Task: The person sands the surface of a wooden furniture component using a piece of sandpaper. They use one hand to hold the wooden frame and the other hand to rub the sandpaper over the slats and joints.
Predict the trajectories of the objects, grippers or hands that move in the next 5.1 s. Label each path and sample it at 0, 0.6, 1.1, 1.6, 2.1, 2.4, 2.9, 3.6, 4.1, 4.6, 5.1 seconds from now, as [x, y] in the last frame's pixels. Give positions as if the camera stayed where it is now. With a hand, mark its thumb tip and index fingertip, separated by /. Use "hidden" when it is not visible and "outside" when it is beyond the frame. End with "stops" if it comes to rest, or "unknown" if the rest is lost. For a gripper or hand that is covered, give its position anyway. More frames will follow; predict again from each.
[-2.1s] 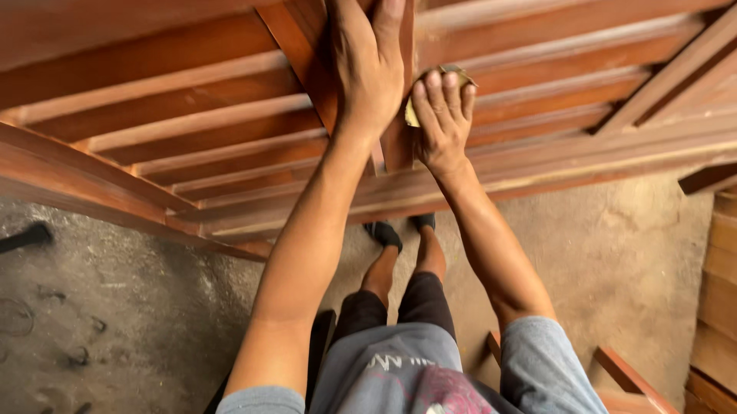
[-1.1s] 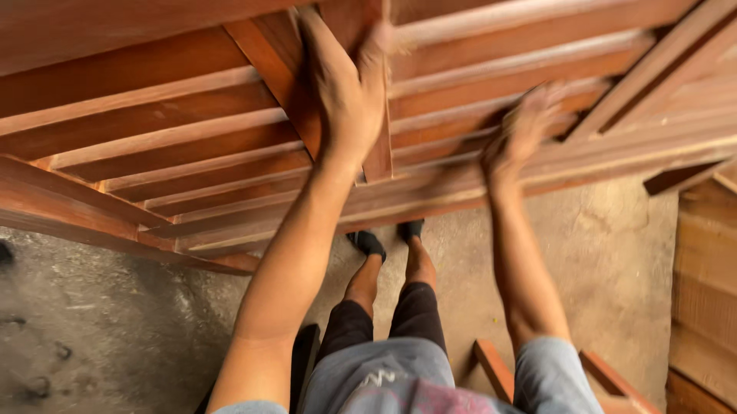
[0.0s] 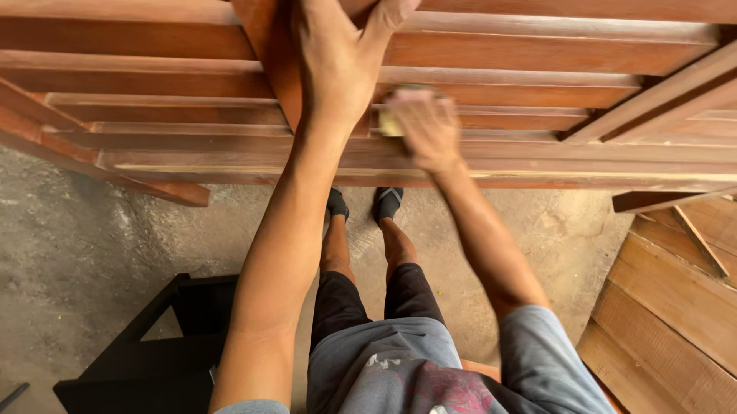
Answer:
folded piece of sandpaper: [405, 112] [557, 119] [428, 106] [417, 140] [536, 128] [528, 133] [606, 125] [498, 135] [428, 141] [518, 97] [479, 74]
left hand: [413, 19]/outside [410, 22]/outside [432, 34]/outside [446, 49]/outside [464, 55]/outside [470, 57]/outside [460, 53]/outside [456, 58]/outside [444, 44]/outside [440, 47]/outside [423, 38]/outside
right hand: [430, 127]/[418, 102] [544, 126]/[587, 100] [412, 118]/[417, 93] [418, 150]/[418, 125] [538, 123]/[574, 110] [532, 130]/[572, 121] [576, 120]/[608, 111] [483, 139]/[512, 122] [419, 156]/[415, 130] [489, 95]/[513, 74] [457, 94]/[470, 66]

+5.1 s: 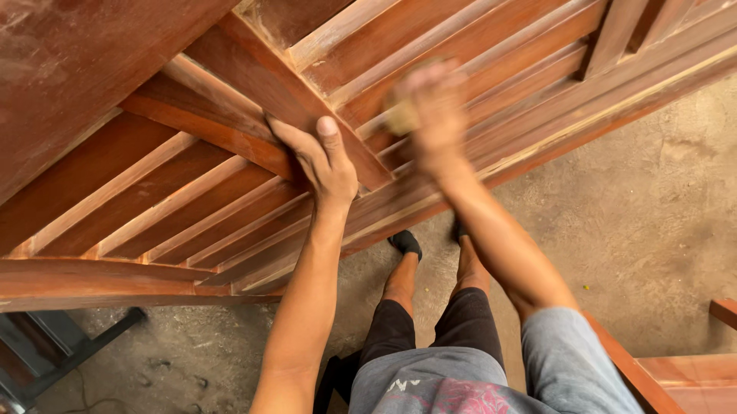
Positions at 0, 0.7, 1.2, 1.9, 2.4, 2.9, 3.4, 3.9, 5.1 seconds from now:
folded piece of sandpaper: [412, 101] [387, 51] [307, 52] outside outside [658, 57] hidden hidden outside
left hand: [322, 124]/[265, 104] [320, 116]/[265, 103] [322, 113]/[266, 102] [332, 110]/[246, 108] [330, 117]/[242, 115] [330, 114]/[237, 113] [363, 100]/[277, 95] [359, 96]/[276, 91] [295, 152]/[250, 149]
right hand: [406, 124]/[398, 102] [387, 86]/[375, 50] [364, 55]/[328, 18] outside outside [639, 64]/[670, 40] [549, 88]/[564, 74] [516, 107]/[503, 105] outside

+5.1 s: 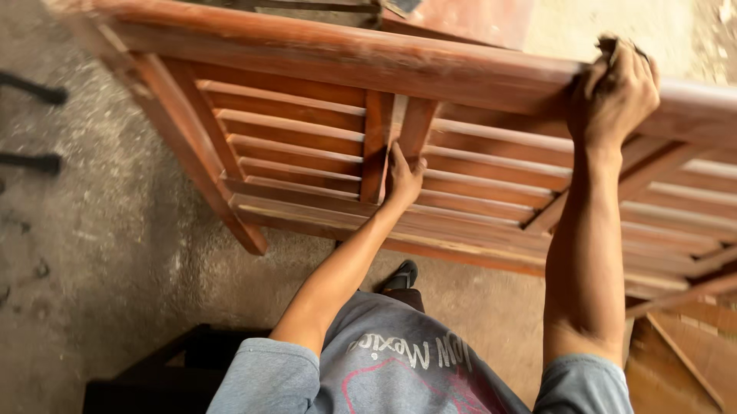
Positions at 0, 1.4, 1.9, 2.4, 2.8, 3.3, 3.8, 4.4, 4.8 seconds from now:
folded piece of sandpaper: [616, 53] [420, 155] [460, 141] [431, 120] [434, 137] [436, 152] [485, 131] [429, 75] [415, 152]
right hand: [615, 63]/[604, 46] [406, 174]/[402, 155] [439, 167]/[428, 148] [425, 137]/[430, 122] [437, 140]/[435, 131] [434, 165]/[427, 166] [492, 139]/[484, 119] [532, 68]/[552, 101] [534, 42]/[552, 62]

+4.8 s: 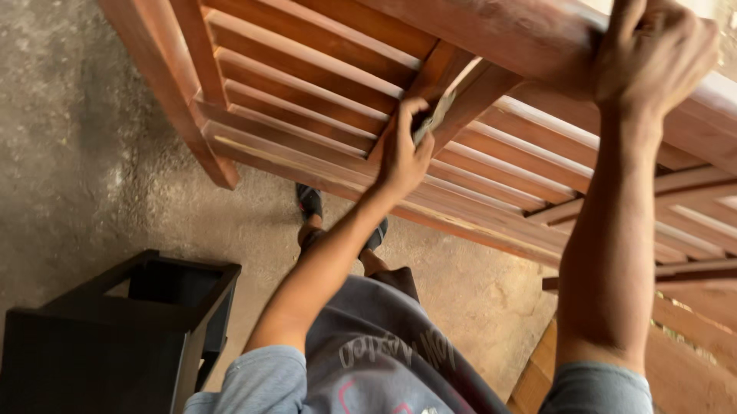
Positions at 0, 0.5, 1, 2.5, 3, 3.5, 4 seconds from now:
folded piece of sandpaper: [433, 117] [440, 127] [455, 94] [439, 108] [436, 86] [400, 129] [485, 45]
left hand: [428, 129]/[424, 108] [441, 131]/[436, 106] [466, 99]/[463, 89] [450, 110]/[449, 91] [420, 110]/[423, 103] [405, 126]/[410, 123] [479, 77]/[480, 55]
right hand: [634, 9]/[634, 43] outside/[643, 45] outside/[602, 46] [598, 25]/[594, 66] [558, 71]/[567, 96] [556, 74]/[565, 94] [554, 76]/[559, 91]

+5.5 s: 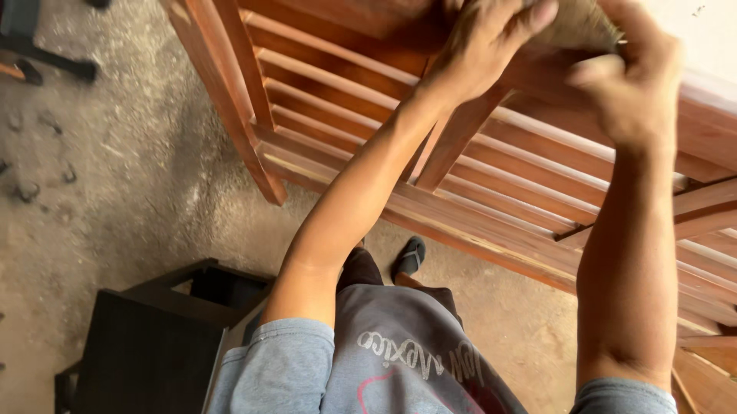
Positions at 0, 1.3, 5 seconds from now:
folded piece of sandpaper: [573, 25] [494, 162] [457, 365]
left hand: [556, 14]/outside [557, 140]/[553, 55] unknown
right hand: [580, 58]/[579, 63] [481, 159]/[511, 147] [473, 384]/[477, 358]

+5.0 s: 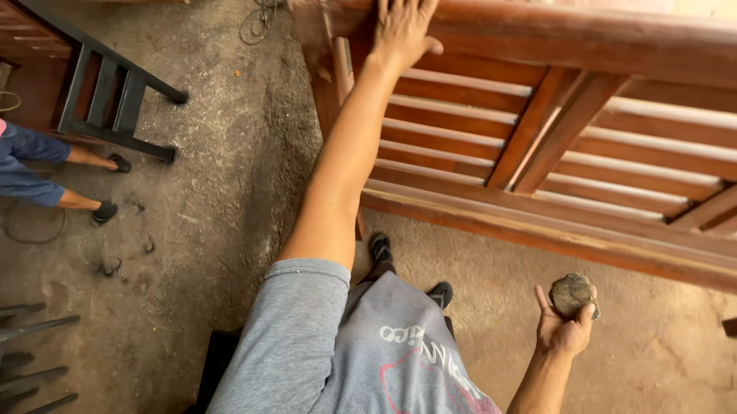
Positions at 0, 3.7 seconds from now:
folded piece of sandpaper: [572, 296] [491, 48]
right hand: [595, 307]/[590, 284] [486, 48]/[506, 21]

